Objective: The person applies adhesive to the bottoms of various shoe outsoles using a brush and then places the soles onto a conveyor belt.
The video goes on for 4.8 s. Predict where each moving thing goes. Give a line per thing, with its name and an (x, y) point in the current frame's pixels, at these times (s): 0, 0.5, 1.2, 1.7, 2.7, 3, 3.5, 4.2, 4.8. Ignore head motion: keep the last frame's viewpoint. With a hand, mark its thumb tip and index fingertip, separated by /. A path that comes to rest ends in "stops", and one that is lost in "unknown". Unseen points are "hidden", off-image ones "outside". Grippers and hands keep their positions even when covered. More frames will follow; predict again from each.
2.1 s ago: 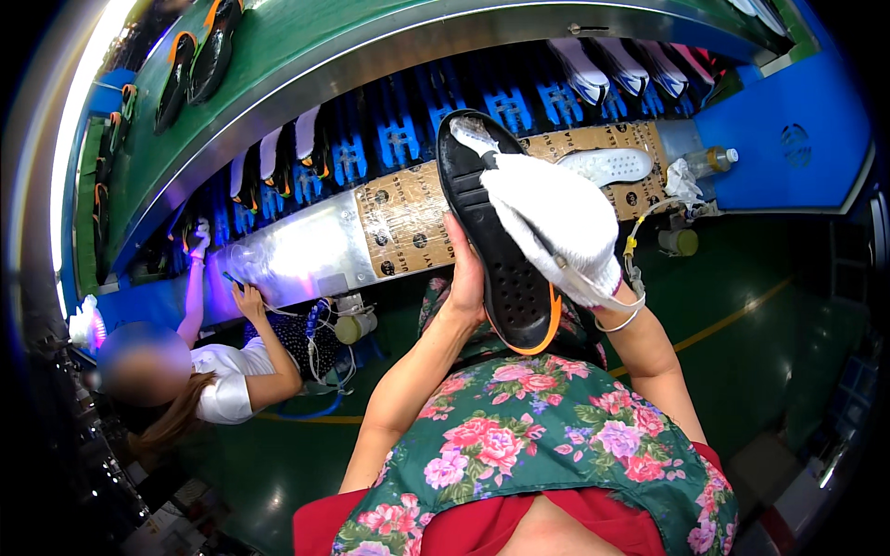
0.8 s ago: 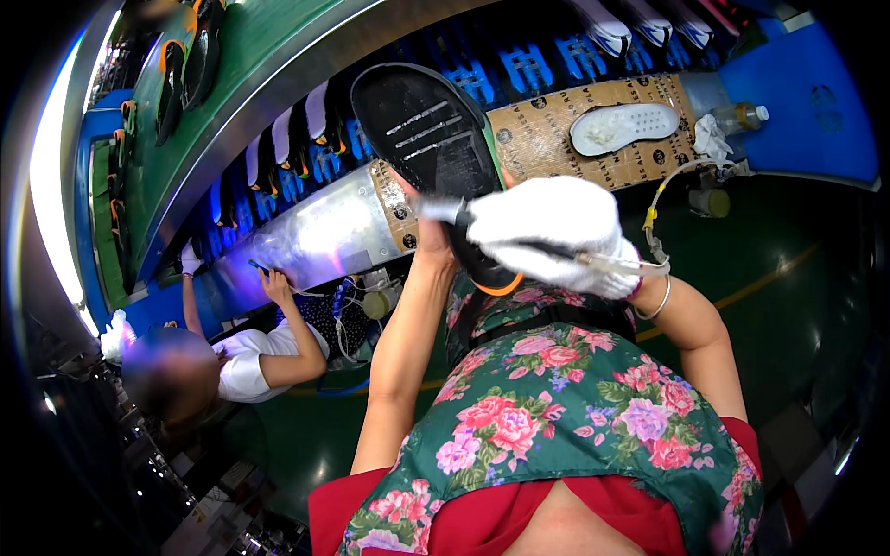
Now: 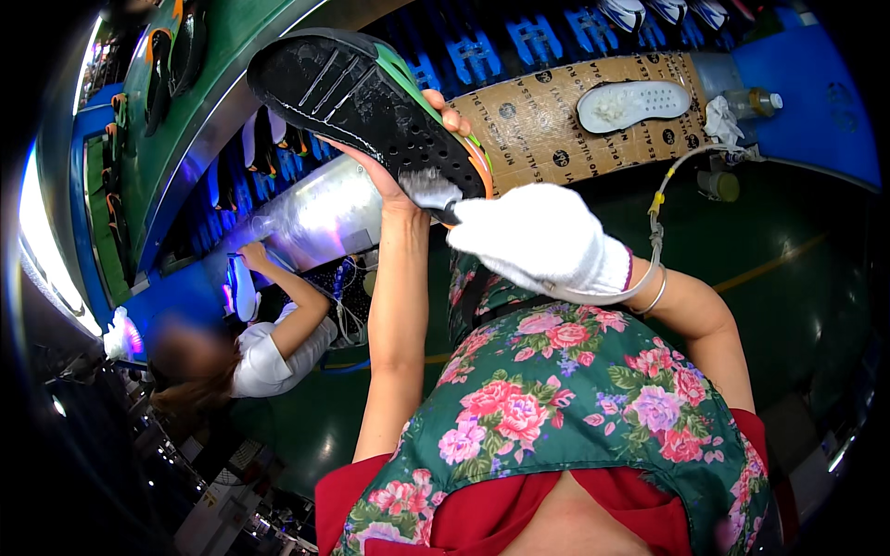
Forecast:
adhesive brush with feed tube: (462, 218) (461, 251) (468, 237) (468, 247) (492, 234) (566, 136) (544, 159) (512, 150) (485, 137)
black outsole with orange and green trim: (378, 121) (369, 124) (409, 104) (490, 124) (516, 161) (499, 130) (533, 150) (476, 136) (484, 133)
left hand: (314, 146)/(432, 101) (305, 147)/(422, 96) (310, 116)/(447, 69) (422, 75)/(483, 81) (528, 111)/(519, 124) (457, 94)/(532, 111) (499, 146)/(539, 137) (411, 161)/(495, 107) (440, 163)/(508, 130)
right hand: (484, 243)/(450, 233) (483, 268)/(469, 249) (484, 260)/(464, 246) (488, 267)/(467, 253) (514, 245)/(500, 225) (584, 144)/(577, 120) (563, 173)/(557, 153) (538, 197)/(526, 171) (524, 185)/(504, 140)

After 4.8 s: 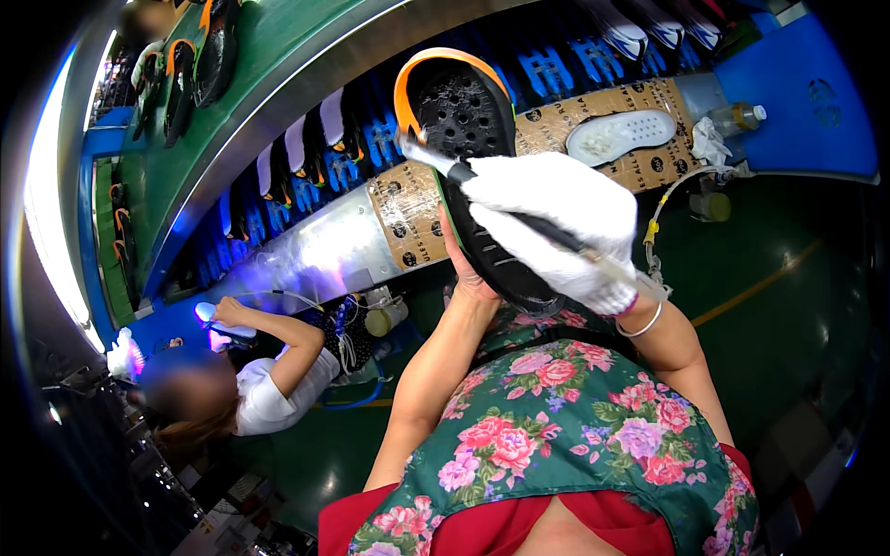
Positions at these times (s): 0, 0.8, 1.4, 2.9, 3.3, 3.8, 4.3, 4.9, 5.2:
adhesive brush with feed tube: (467, 178) (490, 201) (479, 226) (475, 235) (466, 268) (462, 264) (538, 121) (542, 218) (548, 212)
black outsole with orange and green trim: (476, 174) (470, 157) (445, 138) (450, 145) (507, 159) (440, 132) (478, 173) (419, 164) (387, 175)
left hand: (434, 204)/(499, 170) (427, 195)/(491, 140) (400, 179)/(489, 122) (359, 154)/(472, 122) (379, 139)/(470, 129) (362, 130)/(467, 110) (409, 167)/(487, 154) (380, 208)/(416, 152) (365, 252)/(370, 156)
right hand: (506, 221)/(484, 180) (520, 218)/(520, 193) (496, 267)/(486, 240) (498, 267)/(487, 252) (490, 302)/(473, 289) (480, 280)/(473, 260) (544, 147)/(538, 126) (558, 225)/(548, 209) (563, 213)/(555, 197)

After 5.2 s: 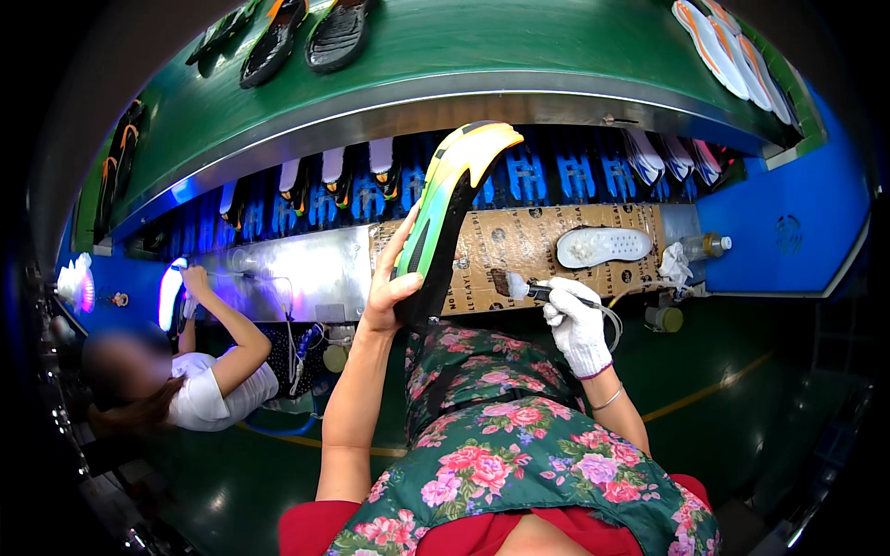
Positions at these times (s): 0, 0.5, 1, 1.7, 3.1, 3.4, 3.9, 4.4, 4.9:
adhesive brush with feed tube: (542, 292) (548, 271) (528, 261) (538, 260) (552, 233) (522, 253) (520, 248) (524, 219) (498, 251)
black outsole with orange and green trim: (445, 222) (366, 246) (213, 113) (240, 68) stops
black outsole with orange and green trim: hidden (114, 176) (114, 176) (114, 176) (367, 308) (473, 333) (507, 286) (518, 270) (492, 268)
left hand: (418, 279)/(425, 201) (315, 306)/(379, 246) (177, 153)/(221, 97) (260, 73)/(206, 63) (327, 235)/(338, 226) (440, 279)/(475, 277) (427, 255)/(531, 269) (460, 250)/(508, 235) (426, 242)/(486, 230)
right hand: (555, 295)/(551, 282) (561, 271)/(557, 262) (545, 258)/(541, 252) (553, 257)/(552, 251) (573, 233)/(564, 220) (541, 259)/(537, 237) (535, 272)/(536, 246) (522, 261)/(520, 232) (517, 277)/(512, 255)

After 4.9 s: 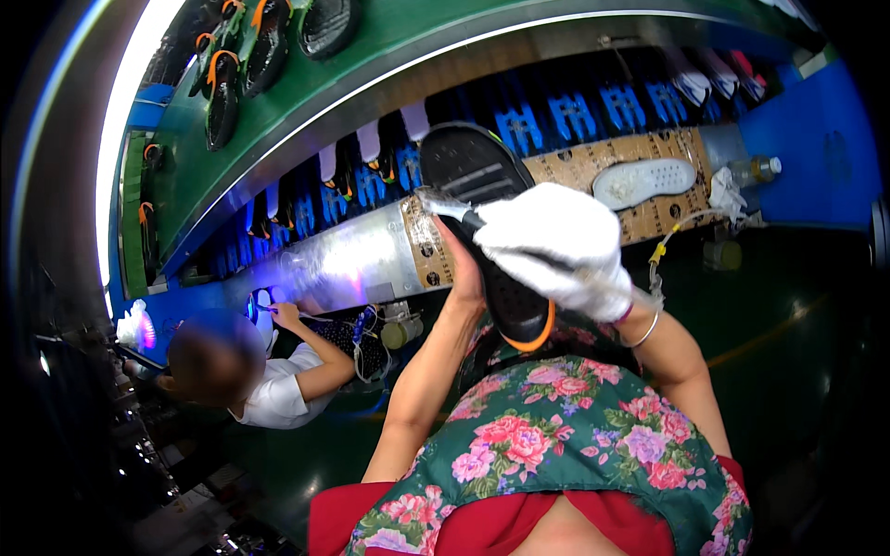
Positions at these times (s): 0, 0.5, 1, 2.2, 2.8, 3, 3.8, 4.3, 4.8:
adhesive brush with feed tube: (478, 222) (488, 209) (465, 276) (476, 264) (465, 299) (473, 272) (469, 281) (520, 246) (538, 199)
black outsole with orange and green trim: (489, 236) (468, 228) (426, 196) (406, 173) (451, 188) (472, 193) (504, 224) (486, 219) (499, 223)
left hand: (428, 217)/(497, 188) (399, 214)/(467, 177) (361, 206)/(472, 179) (324, 184)/(437, 137) (395, 150)/(482, 134) (429, 148)/(489, 143) (531, 180)/(523, 178) (499, 160)/(531, 172) (501, 198)/(526, 185)
right hand: (508, 245)/(492, 225) (510, 251)/(496, 231) (484, 295)/(465, 281) (489, 296)/(470, 283) (483, 313)/(469, 301) (491, 298)/(471, 288) (486, 294)/(475, 282) (542, 256)/(535, 236) (556, 208)/(552, 190)

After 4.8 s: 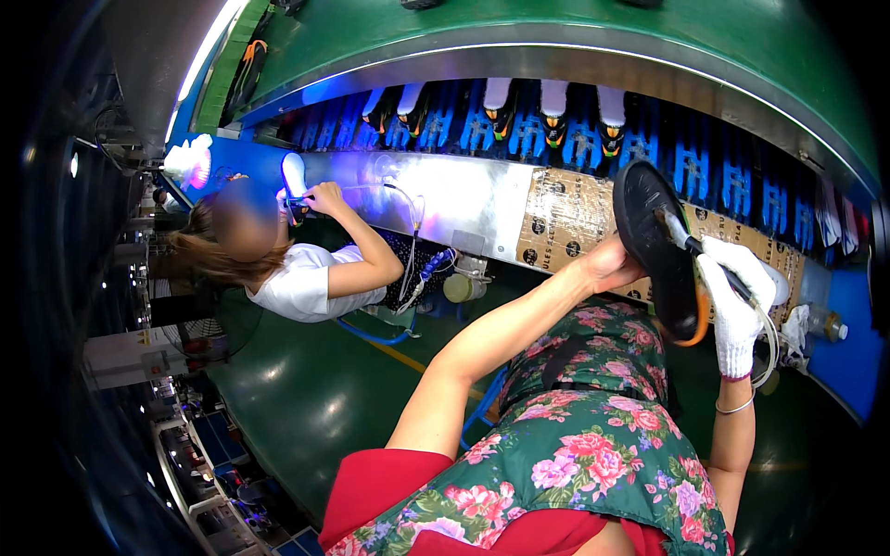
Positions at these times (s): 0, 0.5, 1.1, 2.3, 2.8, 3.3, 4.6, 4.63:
adhesive brush with feed tube: (695, 249) (682, 266) (723, 217) (682, 271) (677, 272) (638, 318) (604, 335) (608, 329)
black outsole with orange and green trim: (662, 253) (654, 226) (663, 233) (672, 207) (657, 173) (636, 182) (694, 232) (691, 231)
left hand: (652, 224)/(674, 225) (595, 210)/(662, 213) (620, 227)/(669, 220) (616, 216)/(686, 207) (589, 180)/(682, 176) (569, 174)/(663, 159) (625, 181)/(689, 203) (624, 181)/(689, 202)
right hand: (705, 266)/(711, 250) (682, 296)/(693, 279) (706, 270)/(723, 236) (689, 298)/(704, 281) (661, 311)/(674, 294) (645, 341)/(653, 327) (616, 349)/(614, 338) (621, 347)/(621, 335)

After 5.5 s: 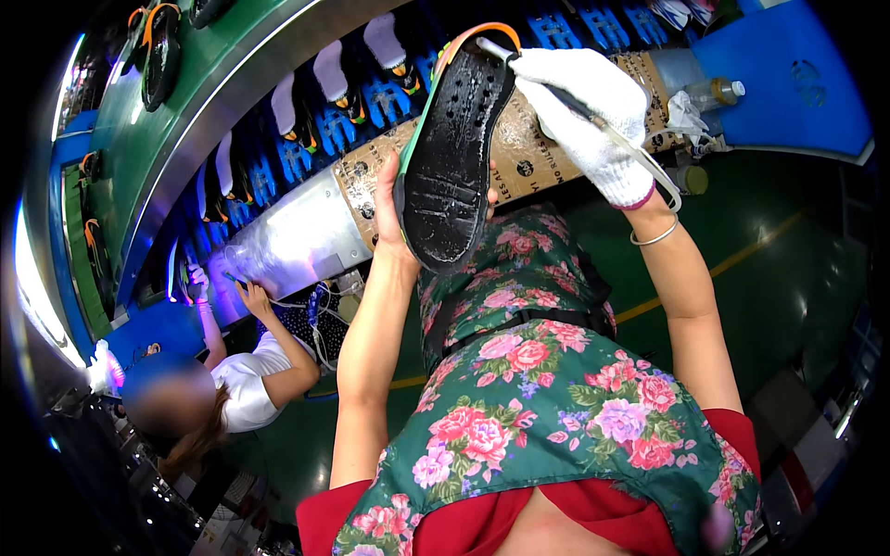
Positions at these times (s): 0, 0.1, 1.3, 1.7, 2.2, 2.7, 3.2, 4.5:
adhesive brush with feed tube: (523, 67) (503, 87) (524, 179) (540, 142) (503, 144) (499, 145) (517, 147) (496, 170)
black outsole with orange and green trim: (453, 150) (446, 150) (358, 118) (203, 245) (106, 192) stops
black outsole with orange and green trim: hidden hidden hidden (100, 277) (100, 277) (100, 277) (100, 265) (492, 243)
left hand: (382, 147)/(468, 131) (373, 147)/(457, 127) (320, 191)/(362, 99) (205, 322)/(222, 197) (131, 202)/(138, 149) (145, 128)/(109, 147) (120, 236)/(112, 252) (412, 217)/(507, 207)
right hand: (527, 91)/(520, 73) (513, 119)/(501, 102) (541, 175)/(533, 168) (554, 134)/(547, 130) (512, 136)/(509, 134) (509, 135)/(504, 130) (527, 138)/(524, 135) (538, 170)/(520, 140)

